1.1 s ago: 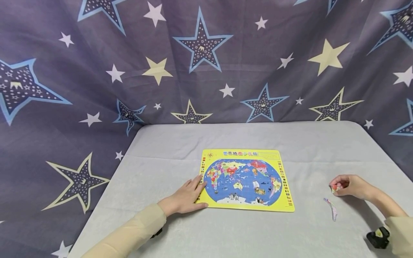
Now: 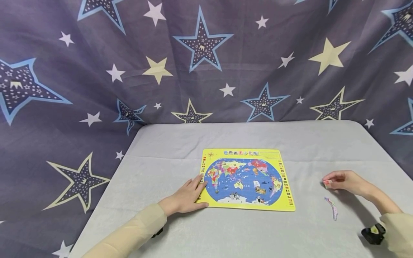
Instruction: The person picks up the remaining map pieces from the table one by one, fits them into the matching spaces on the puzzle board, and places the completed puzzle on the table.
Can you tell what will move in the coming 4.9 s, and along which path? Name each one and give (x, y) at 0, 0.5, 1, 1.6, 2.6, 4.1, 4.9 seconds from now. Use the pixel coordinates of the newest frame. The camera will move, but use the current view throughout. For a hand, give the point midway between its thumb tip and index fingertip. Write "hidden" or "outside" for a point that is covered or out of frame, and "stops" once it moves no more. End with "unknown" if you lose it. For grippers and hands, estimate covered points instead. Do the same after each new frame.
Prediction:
small red multicolored map piece: (327, 183) (321, 181) (308, 177) (290, 176) (263, 173) (232, 173) (221, 175)
right hand: (320, 181) (315, 179) (302, 176) (284, 175) (257, 172) (227, 172) (217, 174)

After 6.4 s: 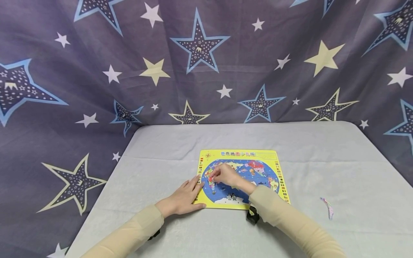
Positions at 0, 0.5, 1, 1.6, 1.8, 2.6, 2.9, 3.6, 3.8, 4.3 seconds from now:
right hand: (207, 178) (207, 179) (206, 180) (206, 180) (207, 180) (230, 175) (243, 172) (275, 174) (283, 175) (301, 185)

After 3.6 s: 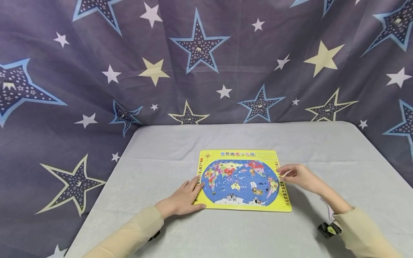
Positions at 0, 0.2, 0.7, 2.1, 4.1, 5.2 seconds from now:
long curved pink map piece: (329, 209) (329, 209) (329, 209) (329, 206) (329, 206) (308, 193)
right hand: (275, 174) (283, 175) (301, 185) (318, 200) (318, 199) (296, 185)

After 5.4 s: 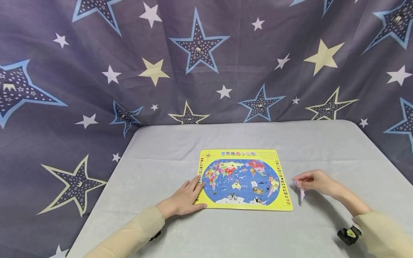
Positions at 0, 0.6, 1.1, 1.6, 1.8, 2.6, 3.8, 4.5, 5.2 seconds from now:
long curved pink map piece: (301, 189) (285, 186) (278, 183) (274, 184) stops
right hand: (290, 182) (276, 178) (270, 176) (267, 177) (266, 177) (265, 180) (265, 184) stops

